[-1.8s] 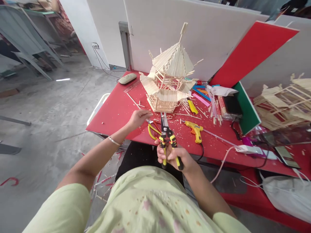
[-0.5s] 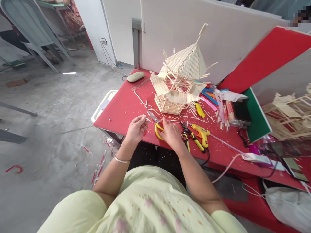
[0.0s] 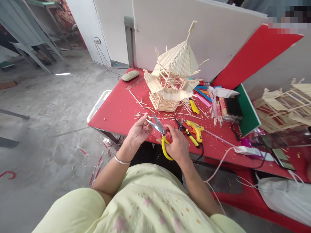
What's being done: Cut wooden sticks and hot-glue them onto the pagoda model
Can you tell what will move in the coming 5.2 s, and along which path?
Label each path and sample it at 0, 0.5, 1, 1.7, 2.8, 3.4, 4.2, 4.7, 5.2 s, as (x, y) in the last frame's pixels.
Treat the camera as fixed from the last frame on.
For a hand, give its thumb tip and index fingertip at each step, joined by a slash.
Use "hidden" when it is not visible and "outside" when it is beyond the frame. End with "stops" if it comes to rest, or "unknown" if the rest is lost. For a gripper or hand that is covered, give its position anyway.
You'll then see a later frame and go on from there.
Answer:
left hand: (148, 114)/(147, 117) (153, 118)/(150, 120) (151, 120)/(149, 121) (155, 122)/(152, 119) (151, 126)/(153, 130) (152, 125)/(153, 129) (151, 121)/(148, 122) (152, 124)/(149, 124) (153, 125)/(150, 125)
right hand: (162, 138)/(167, 126) (159, 136)/(164, 123) (158, 136)/(162, 125) (161, 139)/(166, 127) (160, 139)/(164, 129) (159, 140)/(163, 129) (160, 139)/(165, 129) (158, 140)/(163, 129) (159, 140)/(162, 130)

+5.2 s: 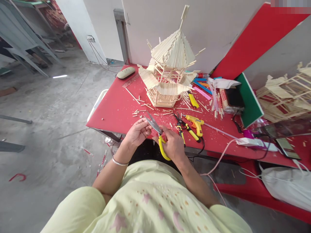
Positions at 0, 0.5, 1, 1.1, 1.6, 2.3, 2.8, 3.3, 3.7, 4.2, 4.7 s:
yellow and red scissors: (160, 135) (162, 129) (156, 118) stops
yellow hot glue gun: (196, 122) (196, 122) (196, 122) (196, 122) (196, 120) (199, 90) (179, 87) stops
short wooden stick: (148, 122) (149, 120) (149, 109) (151, 109) (150, 92) (150, 82) (152, 84) stops
left hand: (150, 122)/(147, 122) (148, 118)/(146, 120) (152, 112)/(152, 108) (153, 111)/(152, 109) (150, 95)/(148, 93) (149, 86)/(148, 85) (149, 87)/(150, 86) stops
right hand: (157, 136)/(160, 126) (158, 129)/(164, 123) (178, 125)/(179, 118) (189, 127)/(191, 122) (197, 125)/(198, 126) (191, 99)/(196, 99) (174, 92)/(183, 90) (174, 93)/(180, 93) stops

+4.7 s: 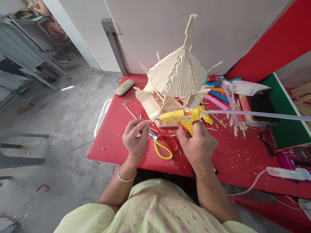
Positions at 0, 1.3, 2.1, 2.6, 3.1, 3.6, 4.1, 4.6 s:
left hand: (148, 125)/(149, 122) (150, 124)/(151, 121) (150, 124)/(153, 120) (150, 125)/(153, 120) (152, 126)/(152, 119) (151, 124)/(151, 121) (151, 124)/(151, 120) (153, 124)/(154, 119)

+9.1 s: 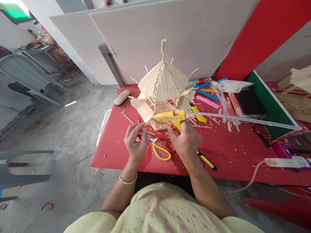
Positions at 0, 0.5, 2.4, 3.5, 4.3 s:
yellow hot glue gun: (173, 118) (176, 121) (218, 145) stops
thin wooden stick: hidden hidden hidden (171, 136) (165, 132)
left hand: (146, 130)/(146, 124) (145, 130)/(145, 126) (150, 117)/(147, 111) (162, 137)/(164, 135) (163, 139)/(164, 134)
right hand: (170, 125)/(179, 121) (172, 129)/(183, 125) (184, 125)/(181, 119) (181, 136)/(180, 136) (170, 136)/(168, 137)

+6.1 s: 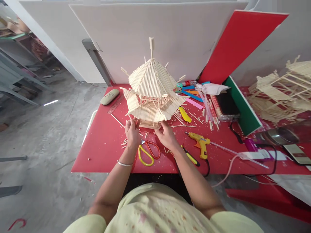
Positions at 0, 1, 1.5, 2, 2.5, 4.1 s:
black and yellow snips: (186, 153) (175, 149) (177, 158) (150, 150) (148, 151) (152, 155)
thin wooden stick: (131, 118) (130, 123) (125, 117) (128, 113) (128, 113) (140, 126)
left hand: (133, 118)/(134, 124) (128, 130)/(129, 128) (120, 122)/(121, 120) (123, 119)/(123, 118) (125, 119)/(125, 119) (138, 130)/(137, 130)
right hand: (157, 129)/(155, 120) (179, 164)/(183, 146) (184, 167)/(174, 155) (169, 163)/(152, 161) (165, 165)/(150, 164) (159, 180)/(148, 165)

